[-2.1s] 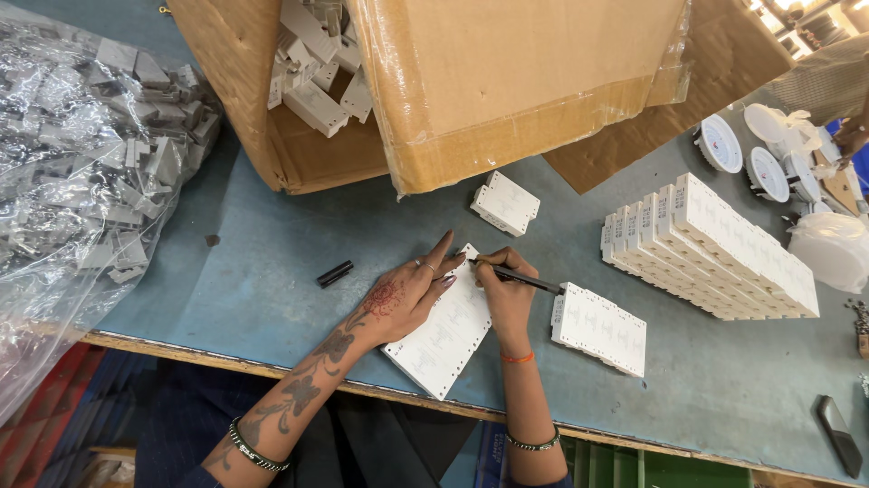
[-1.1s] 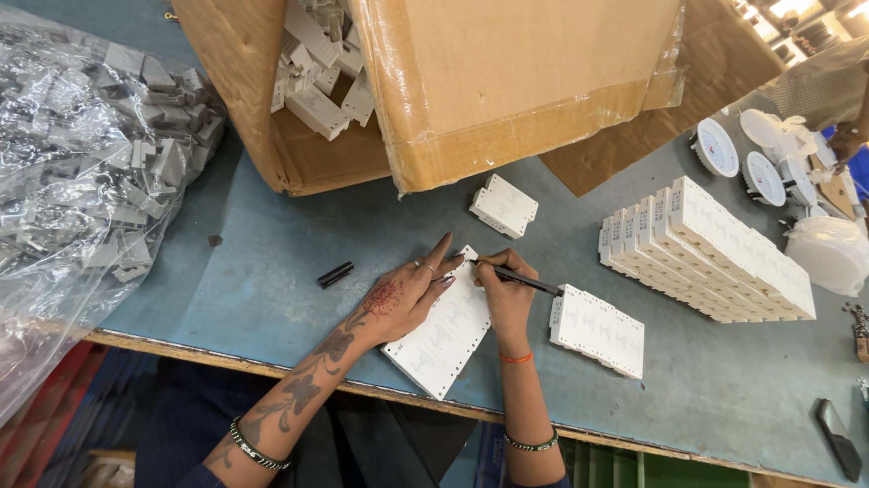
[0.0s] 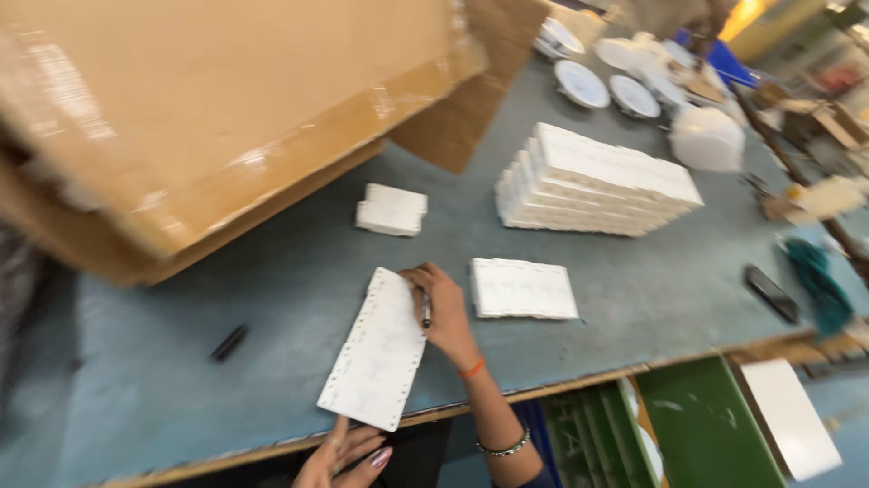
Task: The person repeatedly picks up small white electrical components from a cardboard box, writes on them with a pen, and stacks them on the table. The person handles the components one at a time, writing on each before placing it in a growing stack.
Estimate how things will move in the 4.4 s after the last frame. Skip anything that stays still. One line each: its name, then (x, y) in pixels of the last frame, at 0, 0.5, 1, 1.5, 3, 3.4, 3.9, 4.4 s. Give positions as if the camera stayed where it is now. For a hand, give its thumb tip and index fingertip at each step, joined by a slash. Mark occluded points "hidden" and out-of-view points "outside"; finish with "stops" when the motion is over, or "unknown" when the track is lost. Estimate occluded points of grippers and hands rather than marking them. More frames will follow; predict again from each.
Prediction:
black marker pen: (426, 309) (577, 294) (585, 302) (566, 351) (437, 351) stops
first row of white components: (377, 350) (507, 288) (524, 289) (536, 288) stops
pair of white components: (391, 210) (391, 210) (391, 210) (405, 216) (335, 308) stops
small white component: hidden hidden hidden hidden (298, 192) (322, 206) (368, 245) (342, 265)
left hand: (379, 453)/(347, 396) (485, 354)/(459, 288) (499, 335)/(483, 285) (421, 244)/(414, 187) (283, 198)/(263, 167) (333, 202)/(308, 181) (372, 245)/(365, 230) (316, 179)/(308, 166)
right hand: (418, 300)/(402, 274) (568, 280)/(563, 265) (580, 297)/(572, 282) (569, 309)/(562, 292) (423, 312)/(411, 302) stops

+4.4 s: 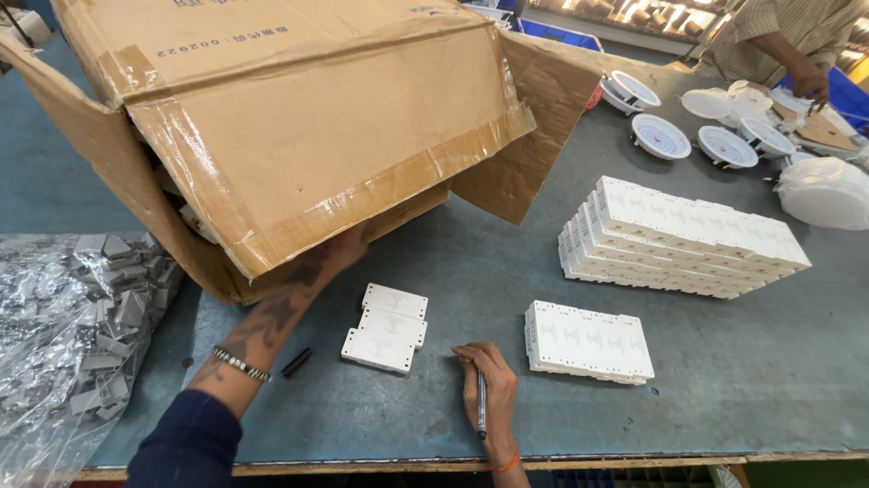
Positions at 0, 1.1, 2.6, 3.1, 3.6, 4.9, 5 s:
black marker pen: (481, 403) (480, 407) hidden hidden (448, 414) (494, 412) (496, 412)
left hand: (386, 223)/(381, 211) (417, 288)/(414, 268) unknown

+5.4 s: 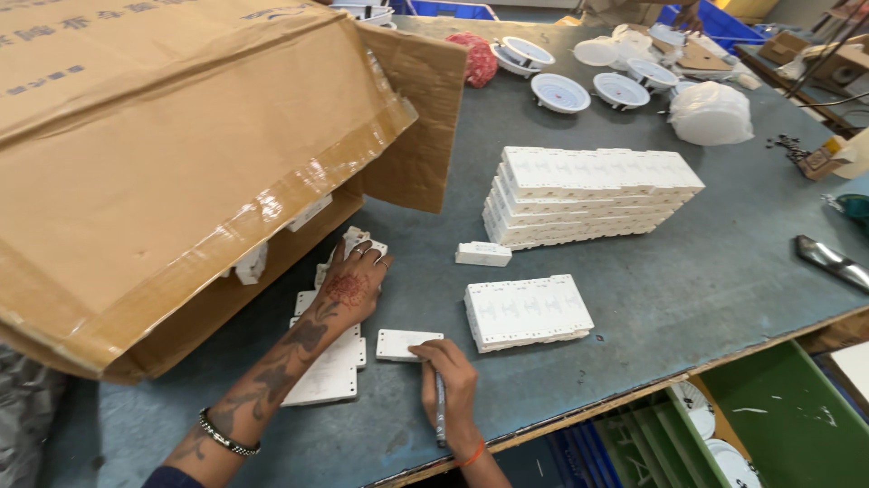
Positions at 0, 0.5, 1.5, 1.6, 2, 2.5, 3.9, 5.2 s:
black marker pen: (440, 407) (445, 398) (444, 395) (445, 395) (443, 395) (443, 396) (374, 370) (370, 348)
second row of white components: hidden hidden hidden hidden hidden hidden (307, 341) (274, 402)
small white component: (409, 346) (422, 341) (411, 339) (412, 340) (410, 338) (409, 340) (374, 316) (362, 296)
small white component: (483, 253) (492, 253) (325, 269) stops
small white labelled component: (349, 273) (349, 273) (364, 271) (359, 273) (353, 309) (369, 302) hidden hidden
left hand: (375, 285)/(391, 257) (475, 256)/(482, 240) (378, 284)/(374, 256) (375, 287)/(365, 256) (366, 323)/(352, 289) (380, 313)/(389, 274) (322, 296)/(321, 275) (207, 406)/(229, 346)
right hand: (427, 357)/(416, 348) (430, 350)/(420, 342) (428, 349)/(415, 342) (427, 350)/(414, 342) (426, 350)/(412, 343) (424, 350)/(411, 343) (378, 333)/(393, 320) (343, 312)/(337, 300)

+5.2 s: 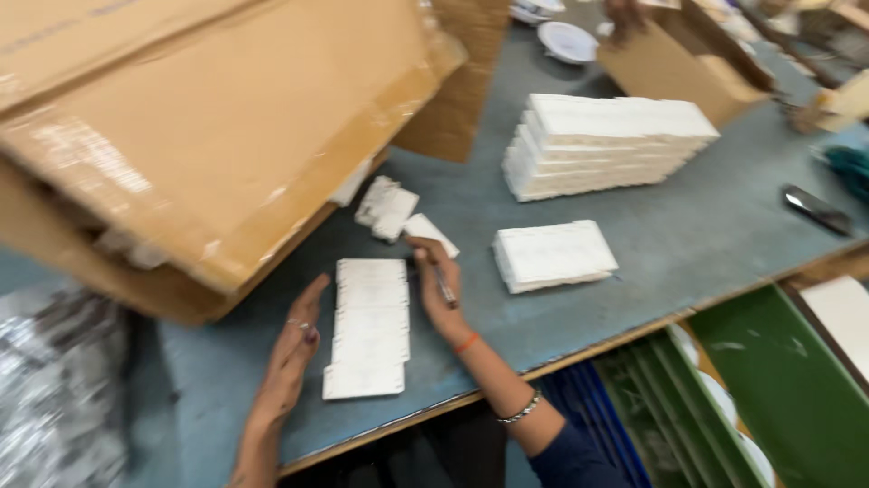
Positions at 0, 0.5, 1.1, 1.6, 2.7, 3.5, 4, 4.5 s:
black marker pen: (443, 282) (443, 301) (369, 310) (398, 320) (494, 343) (454, 377) (451, 373) (446, 366)
second row of white components: (369, 328) (370, 328) (375, 334) (404, 348) (402, 329) (399, 324) (395, 317) (395, 317)
left hand: (317, 330)/(318, 282) (311, 324)/(320, 277) (393, 400)/(358, 308) (422, 415)/(386, 318) (359, 373)/(353, 304) (395, 420)/(380, 353) (391, 407)/(385, 364) (389, 404)/(385, 361)
right hand: (418, 249)/(407, 240) (419, 264)/(413, 250) (381, 289)/(357, 259) (399, 300)/(378, 272) (484, 302)/(470, 288) (415, 387)/(417, 378) (406, 391)/(403, 386) (403, 389)/(404, 386)

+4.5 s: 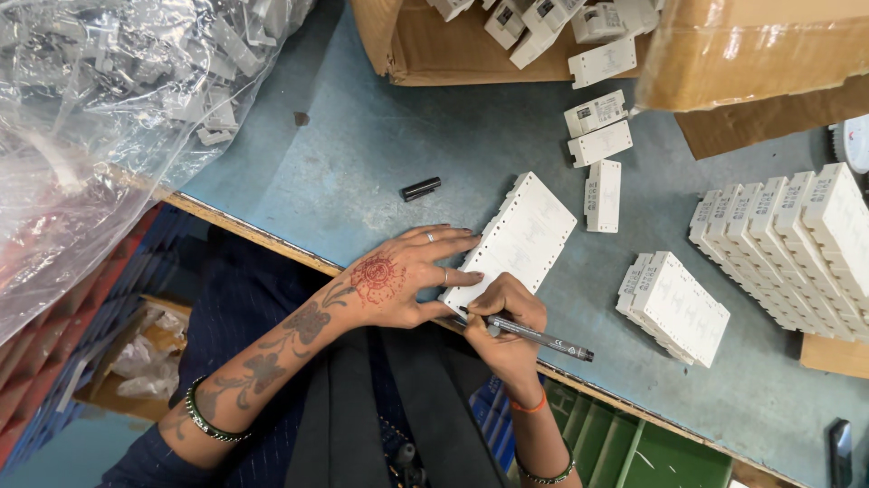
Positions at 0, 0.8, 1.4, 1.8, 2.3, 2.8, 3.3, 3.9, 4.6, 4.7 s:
black marker pen: (530, 335) (528, 333) (537, 328) (536, 322) (534, 321) (535, 321) (536, 319) (552, 296) stops
left hand: (452, 314)/(481, 279) (450, 311)/(477, 278) (450, 312)/(477, 278) (448, 309)/(480, 277) (450, 310)/(479, 278) (454, 309)/(480, 279) (452, 310)/(479, 279) (453, 314)/(480, 256) stops
right hand: (472, 313)/(478, 314) (469, 312)/(480, 314) (475, 310)/(484, 312) (475, 303)/(482, 304) (476, 300)/(484, 301) (478, 301)/(484, 304) (480, 300)/(484, 299) (495, 279)/(498, 279) stops

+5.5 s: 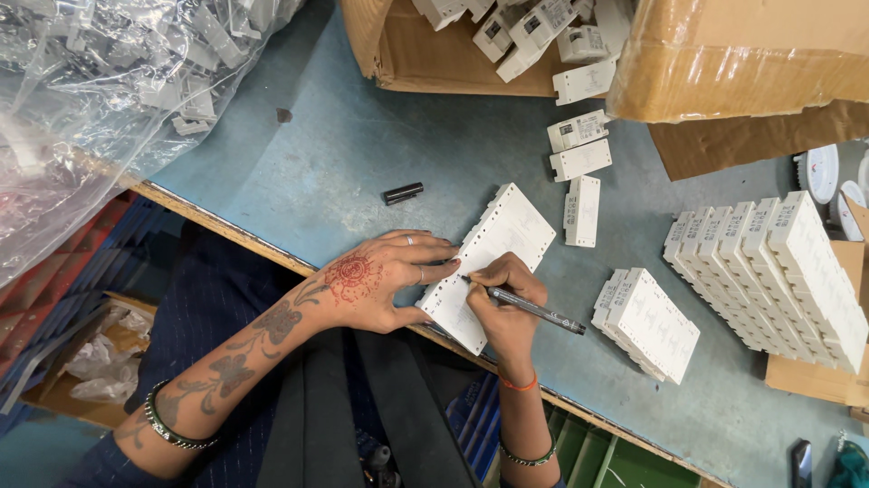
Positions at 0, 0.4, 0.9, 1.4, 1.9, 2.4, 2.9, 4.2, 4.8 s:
black marker pen: (525, 305) (526, 304) (529, 306) (541, 283) (540, 284) (540, 282) (541, 280) (556, 267) (560, 263)
left hand: (426, 321)/(456, 266) (425, 321)/(457, 266) (427, 322)/(458, 267) (443, 295)/(465, 256) (444, 290)/(466, 254) (445, 291)/(466, 254) (444, 292)/(467, 253) (476, 275)/(492, 226) (452, 261)/(482, 232)
right hand: (474, 284)/(477, 283) (476, 282)/(482, 286) (479, 285)/(483, 288) (491, 264)/(495, 266) (490, 265)/(491, 265) (492, 264)/(495, 267) (493, 257)/(498, 261) (520, 249)/(517, 242) (518, 244)/(519, 248)

